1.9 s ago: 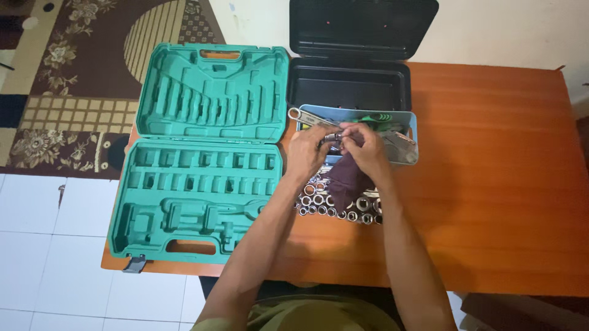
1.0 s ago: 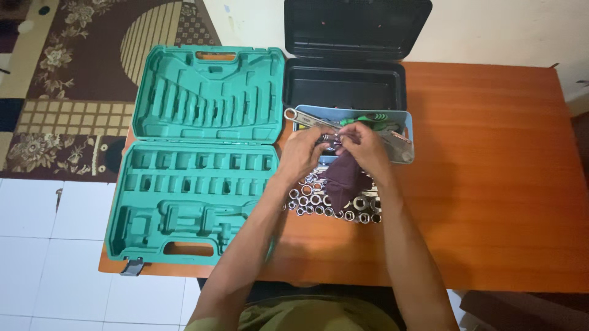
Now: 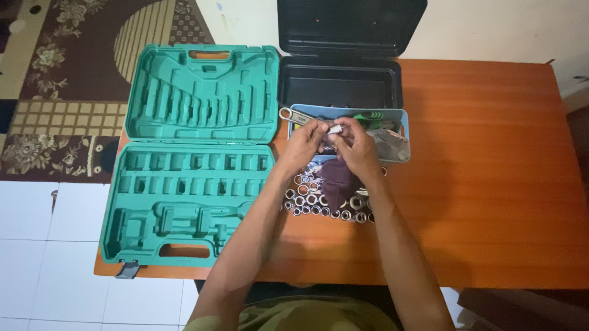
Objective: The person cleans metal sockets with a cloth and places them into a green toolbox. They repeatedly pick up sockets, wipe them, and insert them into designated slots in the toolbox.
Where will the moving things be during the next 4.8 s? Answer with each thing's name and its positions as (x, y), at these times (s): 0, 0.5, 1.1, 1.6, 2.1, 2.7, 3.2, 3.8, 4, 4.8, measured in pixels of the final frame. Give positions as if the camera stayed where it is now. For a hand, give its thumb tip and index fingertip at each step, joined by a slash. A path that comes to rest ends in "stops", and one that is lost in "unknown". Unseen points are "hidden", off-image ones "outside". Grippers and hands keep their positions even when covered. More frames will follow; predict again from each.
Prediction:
left hand: (327, 126)/(332, 132) (330, 134)/(333, 120) (329, 143)/(328, 129) (328, 141)/(326, 128) (331, 143)/(327, 130) (333, 142)/(329, 126) (329, 144)/(327, 129) (328, 142)/(329, 127) (328, 143)/(328, 129) (333, 142)/(331, 126)
right hand: (333, 139)/(336, 124) (341, 130)/(335, 122) (339, 129)/(337, 125) (332, 138)/(334, 130) (341, 131)/(337, 125) (340, 131)/(338, 126) (337, 131)/(339, 128) (341, 130)/(338, 130) (341, 128)/(338, 130) (351, 127)/(351, 125)

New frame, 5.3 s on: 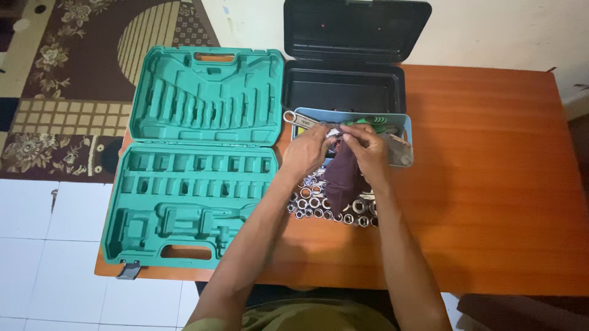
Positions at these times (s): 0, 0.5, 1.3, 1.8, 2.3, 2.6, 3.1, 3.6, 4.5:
left hand: (334, 138)/(330, 128) (335, 142)/(334, 129) (336, 145)/(332, 129) (336, 142)/(336, 126) (336, 147)/(331, 131) (335, 146)/(329, 129) (336, 153)/(331, 136) (335, 147)/(338, 125) (332, 141)/(333, 130)
right hand: (346, 137)/(342, 128) (348, 135)/(347, 128) (342, 142)/(343, 138) (345, 141)/(343, 135) (346, 143)/(344, 139) (343, 143)/(340, 140) (340, 142)/(343, 140) (340, 140)/(340, 137) (341, 143)/(340, 135)

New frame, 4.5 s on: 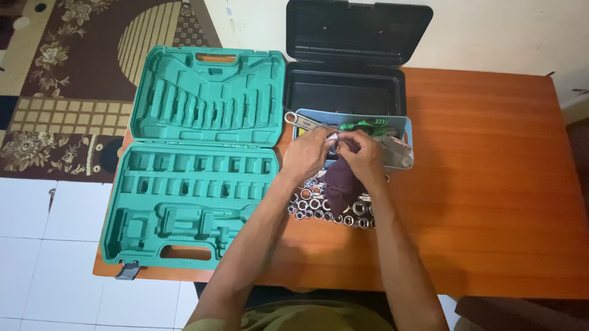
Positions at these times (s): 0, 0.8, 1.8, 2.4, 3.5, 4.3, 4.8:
dark maroon cloth: (342, 183) (342, 184) (313, 177) (212, 217) (220, 207) (324, 248) (400, 234)
chrome universal joint socket: (332, 138) (336, 138) (270, 151) (137, 220) (127, 227) (131, 238) (131, 238)
long chrome socket: (373, 223) (373, 223) (373, 223) (373, 223) (373, 223) (385, 222) (391, 221)
left hand: (332, 142)/(333, 131) (335, 141)/(337, 129) (277, 160)/(272, 136) (141, 228)/(128, 221) (132, 233)/(125, 233) (225, 214)/(221, 207) (341, 206)/(339, 200)
right hand: (341, 144)/(340, 136) (346, 143)/(347, 135) (288, 144)/(287, 131) (147, 207)/(152, 200) (130, 214)/(138, 210) (323, 190)/(319, 181) (392, 234)/(390, 220)

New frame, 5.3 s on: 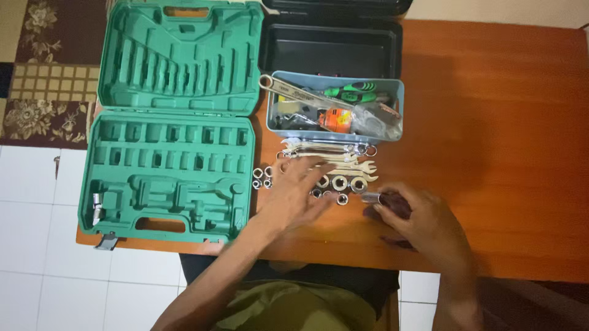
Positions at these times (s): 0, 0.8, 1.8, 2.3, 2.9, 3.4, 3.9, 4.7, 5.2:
dark maroon cloth: (393, 211) (333, 141) (332, 140) (336, 141) (336, 140) (334, 140) (339, 143) stops
long chrome socket: (371, 198) (320, 102) (326, 106) stops
left hand: (335, 197)/(331, 167) (319, 113)/(315, 97) (323, 115)/(324, 99) (323, 110)/(322, 98) (321, 110)/(319, 97) (325, 115)/(320, 99) (325, 121)/(326, 97) (325, 112)/(320, 97) (326, 122)/(325, 99)
right hand: (376, 208)/(380, 191) (334, 109)/(337, 98) (328, 110)/(332, 99) (335, 106)/(336, 100) (338, 103)/(338, 97) (336, 105)/(337, 98) (332, 110)/(337, 100) (337, 104)/(337, 95) (333, 109)/(336, 102)

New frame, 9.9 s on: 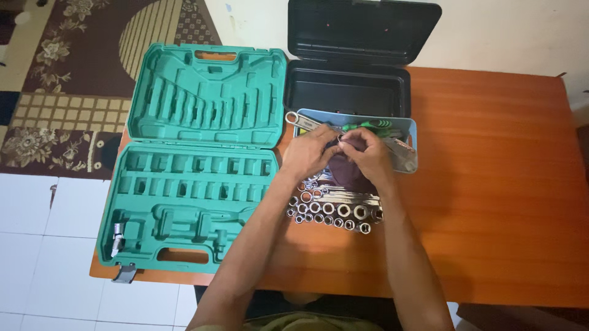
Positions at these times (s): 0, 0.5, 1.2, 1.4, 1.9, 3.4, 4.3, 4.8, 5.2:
left hand: (340, 149)/(337, 135) (341, 150)/(341, 134) (337, 149)/(336, 134) (340, 143)/(337, 127) (341, 153)/(336, 136) (331, 139)/(324, 128) (340, 153)/(333, 137) (335, 148)/(334, 133) (339, 151)/(334, 136)

